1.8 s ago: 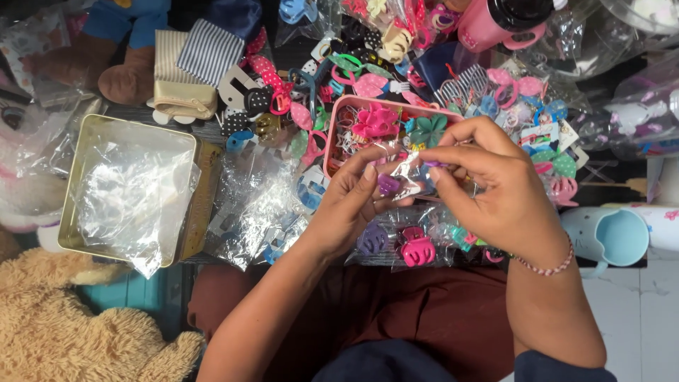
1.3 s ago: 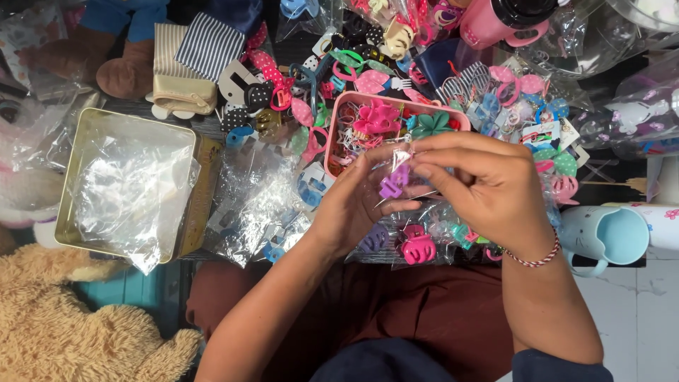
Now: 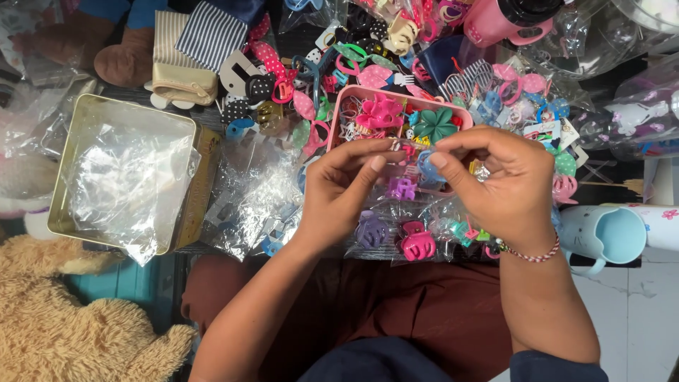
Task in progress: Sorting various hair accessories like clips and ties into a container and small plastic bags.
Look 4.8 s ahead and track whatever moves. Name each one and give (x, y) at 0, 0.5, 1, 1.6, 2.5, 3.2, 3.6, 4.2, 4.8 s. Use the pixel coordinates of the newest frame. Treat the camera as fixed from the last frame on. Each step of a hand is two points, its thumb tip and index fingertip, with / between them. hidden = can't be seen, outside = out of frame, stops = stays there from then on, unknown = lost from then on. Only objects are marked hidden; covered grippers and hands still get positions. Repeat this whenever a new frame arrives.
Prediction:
small purple claw clip: (407, 189) (417, 205) (424, 204) (419, 200) (427, 209) (494, 149) (479, 155) hidden hidden
small purple claw clip: (397, 189) (406, 205) (413, 202) (409, 200) (420, 208) (488, 148) (475, 155) hidden hidden
small clear plastic bag: (404, 174) (412, 188) (419, 190) (411, 187) (432, 202) (503, 144) (486, 160) (490, 156) hidden
small clear plastic bag: hidden hidden hidden hidden (298, 138) hidden hidden (273, 150) (263, 142)
left hand: (382, 161)/(391, 146) (392, 173)/(404, 152) (390, 174)/(404, 180) (409, 187)/(403, 171) (417, 198)/(421, 179) (367, 154)/(366, 152) (328, 135)/(328, 133) (297, 187)/(275, 135) (255, 128)/(270, 133)
right hand: (435, 154)/(440, 147) (440, 172)/(437, 158) (450, 167)/(441, 174) (414, 189)/(427, 151) (435, 210)/(441, 184) (510, 139)/(519, 129) (477, 169)/(491, 157) (481, 154)/(493, 137) (465, 146)/(474, 144)

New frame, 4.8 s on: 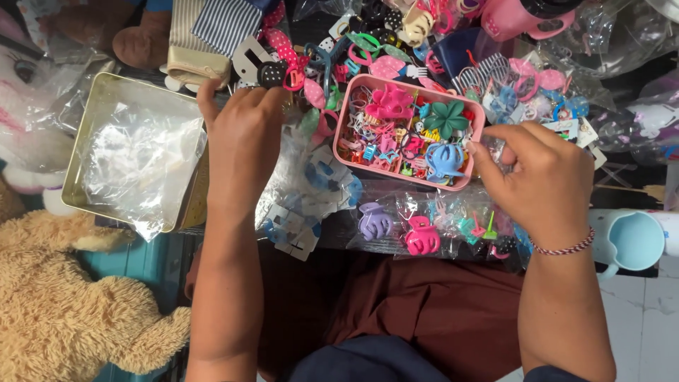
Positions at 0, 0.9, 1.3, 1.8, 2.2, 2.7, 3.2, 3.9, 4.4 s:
small clear plastic bag: (271, 127) (388, 155) (410, 153) (329, 126) (336, 120) (332, 125) (332, 125) (348, 128) (347, 127)
light blue claw clip: (445, 160) (445, 160) (445, 160) (445, 157) (465, 140) (455, 129) (476, 104) (373, 120) (373, 120)
left hand: (263, 113)/(277, 118) (363, 146)/(366, 143) (390, 161)/(383, 138) (315, 105)/(327, 134) (339, 111)/(338, 118) (322, 104)/(335, 121) (316, 103)/(332, 123) (351, 118)/(346, 128) (351, 116)/(345, 128)
right hand: (474, 140)/(483, 139) (416, 165)/(418, 151) (448, 151)/(449, 149) (440, 172)/(450, 146) (491, 125)/(486, 123) (472, 128)/(469, 113) (504, 109)/(509, 99) (460, 117)/(452, 109) (457, 132)/(468, 128)

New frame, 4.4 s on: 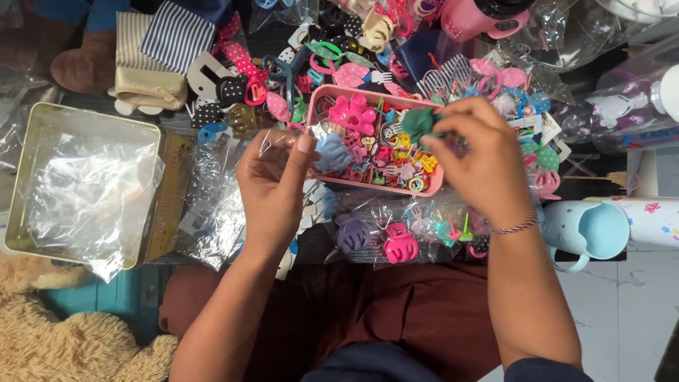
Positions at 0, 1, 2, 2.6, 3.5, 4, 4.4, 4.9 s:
small clear plastic bag: (310, 146) (319, 154) (339, 155) (346, 153) (365, 164) (372, 170) (383, 174) (368, 152)
dark green flower clip: (418, 124) (359, 137) stops
small yellow claw clip: (428, 162) hidden (409, 143) (416, 143) (407, 170) (384, 178) (379, 175) (347, 167)
left hand: (311, 136)/(307, 148) (319, 144)/(319, 155) (337, 152)/(334, 148) (343, 153)/(340, 153) (355, 166)/(351, 159) (374, 186)/(371, 155) (385, 191)/(382, 144) (347, 171)/(336, 139)
right hand: (424, 140)/(434, 135) (410, 143)/(409, 137) (408, 159)/(410, 139) (417, 155)/(416, 138) (412, 178)/(399, 161) (390, 190)/(384, 167) (387, 183)/(388, 164) (432, 168)/(439, 157)

